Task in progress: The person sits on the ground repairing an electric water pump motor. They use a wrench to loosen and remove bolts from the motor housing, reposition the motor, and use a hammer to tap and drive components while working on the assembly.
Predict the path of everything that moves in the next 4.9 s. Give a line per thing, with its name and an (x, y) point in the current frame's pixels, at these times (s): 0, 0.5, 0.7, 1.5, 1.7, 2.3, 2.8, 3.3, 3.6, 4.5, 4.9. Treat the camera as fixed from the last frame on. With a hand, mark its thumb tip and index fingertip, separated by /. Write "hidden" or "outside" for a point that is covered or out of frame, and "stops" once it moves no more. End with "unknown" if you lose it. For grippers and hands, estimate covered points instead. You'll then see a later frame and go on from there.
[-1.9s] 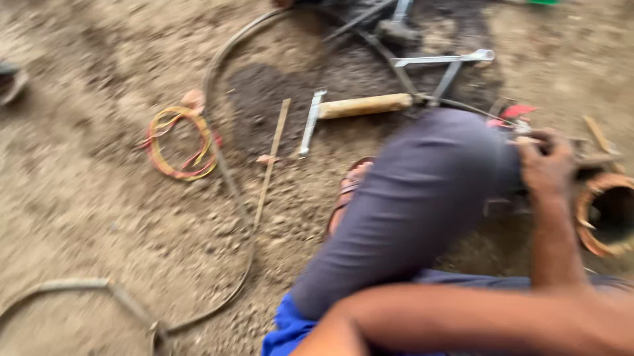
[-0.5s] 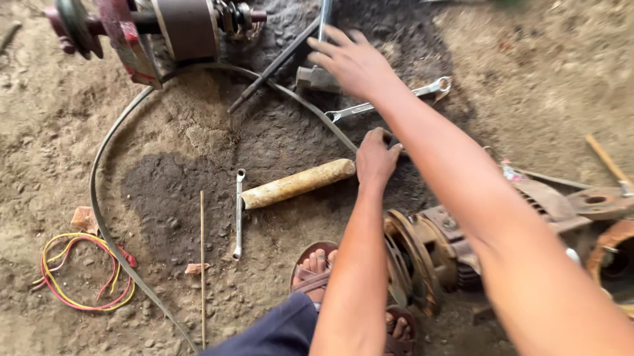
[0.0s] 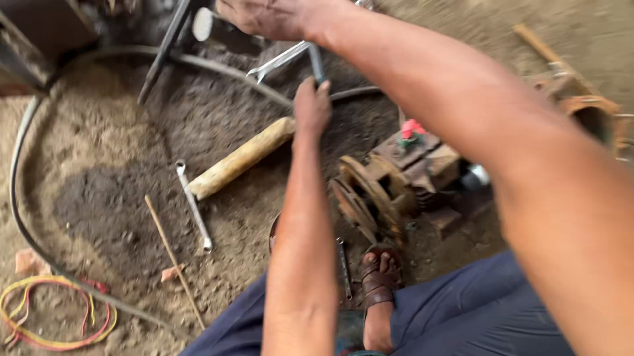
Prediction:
steel hammer with metal handle: (359, 74) outside (626, 309) (466, 232) (455, 229) (488, 232) (500, 241) (495, 248) (493, 250) (495, 254) (503, 278)
steel chisel rod: (317, 67) (399, 51) (436, 105) (345, 105) (329, 86) (392, 153) (390, 199) (370, 197) (382, 188) (382, 182) (389, 174)
left hand: (329, 72)/(322, 76) (405, 78)/(403, 58) (431, 121)/(424, 105) (340, 105)/(327, 104) (331, 82)/(316, 83) (415, 161)/(413, 160) (379, 149)/(384, 164) (392, 166)/(382, 185) (407, 164)/(386, 184) (405, 159)/(387, 180) (410, 154)/(388, 172)

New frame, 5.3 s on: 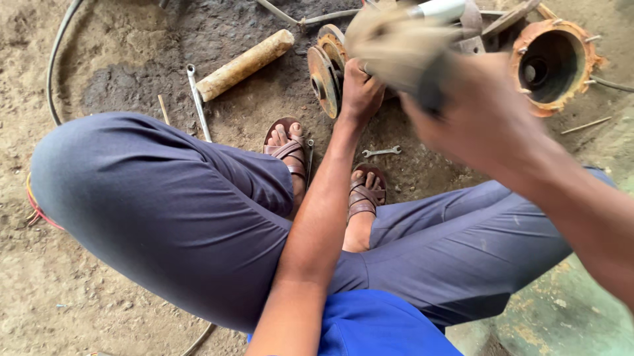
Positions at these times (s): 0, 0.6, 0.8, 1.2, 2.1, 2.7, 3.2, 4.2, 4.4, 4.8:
steel hammer with metal handle: (426, 79) (509, 109) (412, 108) (488, 154) (515, 205) (500, 208) (487, 207) (468, 202) (466, 194) (458, 148)
steel chisel rod: (367, 69) (372, 70) (370, 68) (365, 66) (340, 55) (342, 57) (342, 56) (350, 66) (383, 88) (394, 96)
left hand: (391, 59)/(382, 72) (395, 63)/(374, 80) (399, 65)/(393, 73) (386, 58)/(369, 77) (362, 46)/(361, 67) (363, 48)/(359, 72) (363, 47)/(362, 72) (373, 54)/(372, 77) (402, 74)/(392, 89) (417, 92)/(404, 93)
right hand: (400, 93)/(416, 67) (451, 117)/(482, 93) (405, 122)/(414, 92) (443, 154)/(469, 156) (482, 189)/(493, 197) (469, 193)/(480, 199) (458, 191)/(469, 197) (437, 189)/(448, 195) (430, 186)/(450, 187) (427, 144)/(444, 132)

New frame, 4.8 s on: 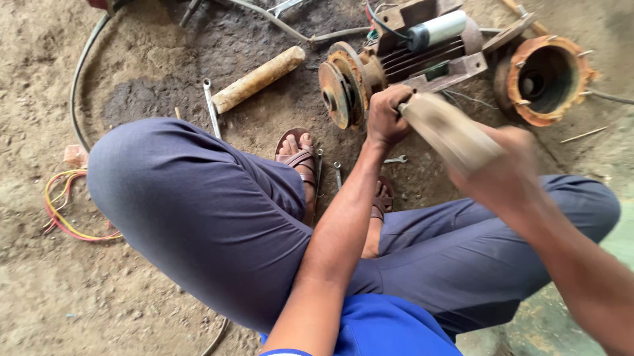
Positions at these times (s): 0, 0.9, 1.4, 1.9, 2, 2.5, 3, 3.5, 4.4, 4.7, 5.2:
steel hammer with metal handle: (466, 153) (505, 172) (514, 192) (494, 189) (489, 185) (448, 120) (496, 173) (486, 177) (443, 127) (462, 142) (434, 128)
steel chisel rod: (400, 107) (355, 80) (363, 82) (375, 92) (391, 100) (382, 91) (373, 78) (365, 76) (400, 104) (384, 88) (394, 95)
left hand: (422, 103)/(409, 104) (371, 66)/(372, 82) (375, 67)/(376, 87) (386, 75)/(381, 99) (398, 80)/(390, 103) (396, 75)/(386, 85) (382, 68)/(371, 90) (376, 67)/(375, 84) (412, 87)/(400, 95) (395, 76)/(382, 91) (412, 104)/(409, 94)
right hand: (435, 150)/(451, 139) (457, 164)/(471, 180) (469, 179)/(473, 186) (449, 178)/(463, 195) (444, 175)/(461, 180) (426, 129)/(444, 126) (451, 161)/(459, 175) (444, 164)/(457, 178) (426, 140)/(441, 130) (427, 140)/(443, 149) (430, 135)/(437, 121)

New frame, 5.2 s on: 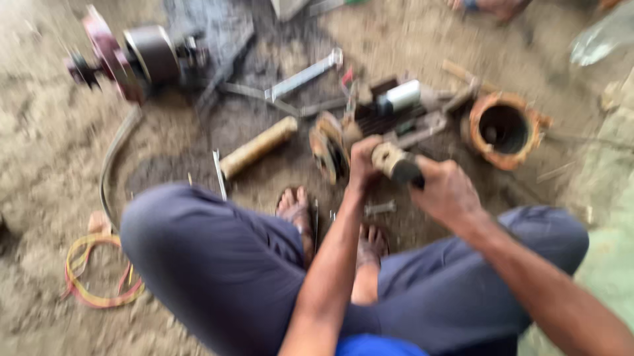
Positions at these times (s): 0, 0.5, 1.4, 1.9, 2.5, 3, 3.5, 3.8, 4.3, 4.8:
steel hammer with metal handle: (406, 172) (415, 165) (471, 189) (472, 194) (463, 176) stops
steel chisel rod: (368, 148) (378, 153) (343, 225) (332, 224) stops
small open-ended wrench: (379, 208) (379, 208) (379, 208) (379, 208) (371, 208) (369, 190) (366, 168) (367, 162) stops
left hand: (393, 155)/(389, 147) (398, 162)/(395, 152) (371, 205)/(366, 203) (375, 196)/(373, 196) (354, 199)/(356, 203) (384, 182)/(377, 181) (371, 155)/(384, 174) (382, 157)/(379, 165) (404, 163)/(377, 152) (391, 153)/(385, 150)
right hand: (409, 179)/(412, 167) (421, 181)/(427, 165) (441, 188)/(447, 193) (444, 188)/(445, 185) (383, 202)/(379, 197) (372, 222)/(378, 218) (375, 170)/(386, 178) (376, 162)/(378, 170) (384, 153)/(379, 153) (382, 145)/(379, 156)

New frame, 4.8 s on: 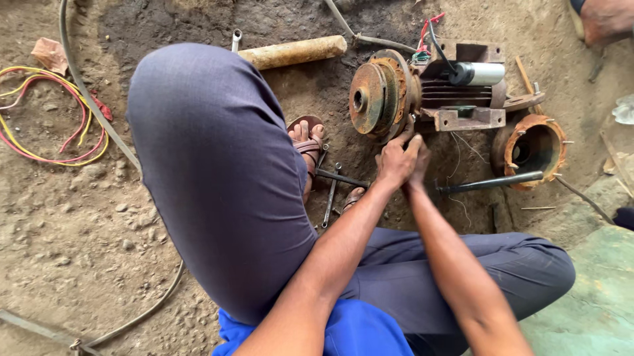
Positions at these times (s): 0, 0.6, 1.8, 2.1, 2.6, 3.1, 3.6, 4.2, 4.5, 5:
small open-ended wrench: (412, 129) (410, 128) (413, 146) (413, 133) (408, 130) (405, 130) (407, 130) (410, 122) (393, 149) (402, 131)
left hand: (422, 130)/(411, 123) (415, 48)/(401, 37) (414, 76)/(402, 46) (414, 74)/(400, 47) (413, 76)/(399, 46) (410, 80)/(394, 52) (410, 78)/(392, 53) (404, 79)/(389, 56) (401, 82)/(387, 58) (398, 82)/(384, 60)
right hand: (418, 118)/(406, 128) (412, 114)/(397, 130) (412, 138)/(409, 156) (412, 119)/(404, 138) (411, 111)/(403, 120) (400, 119)/(401, 131) (403, 129)/(399, 135) (406, 129)/(410, 132) (395, 154)/(397, 160) (398, 127)/(397, 138)

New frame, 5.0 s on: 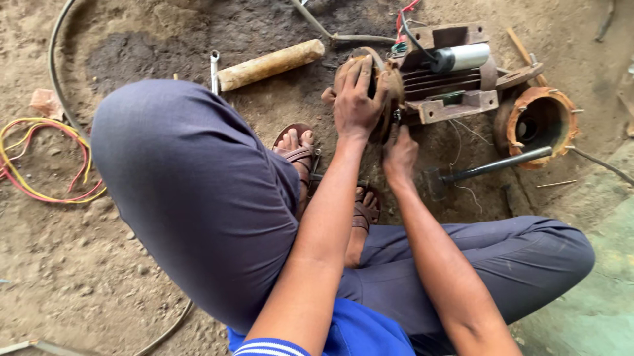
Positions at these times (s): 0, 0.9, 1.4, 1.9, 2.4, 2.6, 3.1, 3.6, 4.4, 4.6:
small open-ended wrench: (397, 124) (402, 120) (398, 126) (395, 123) (393, 124) (394, 125) (399, 122) (400, 111) (399, 121) (411, 118)
left hand: (383, 76)/(366, 55) (387, 74)/(370, 50) (382, 73)/(370, 55) (370, 75)/(366, 59) (367, 76)/(365, 58) (367, 75)/(362, 58) (371, 73)/(365, 56) (375, 75)/(368, 56) (366, 82)/(360, 65) (365, 79)/(360, 63)
right hand: (391, 120)/(393, 131) (398, 125)/(401, 130) (399, 134)/(407, 140) (387, 128)/(390, 134) (388, 123)/(393, 137) (391, 124)/(395, 137) (403, 130)/(404, 137) (400, 131)/(404, 131) (399, 115)/(411, 117) (416, 134)/(425, 138)

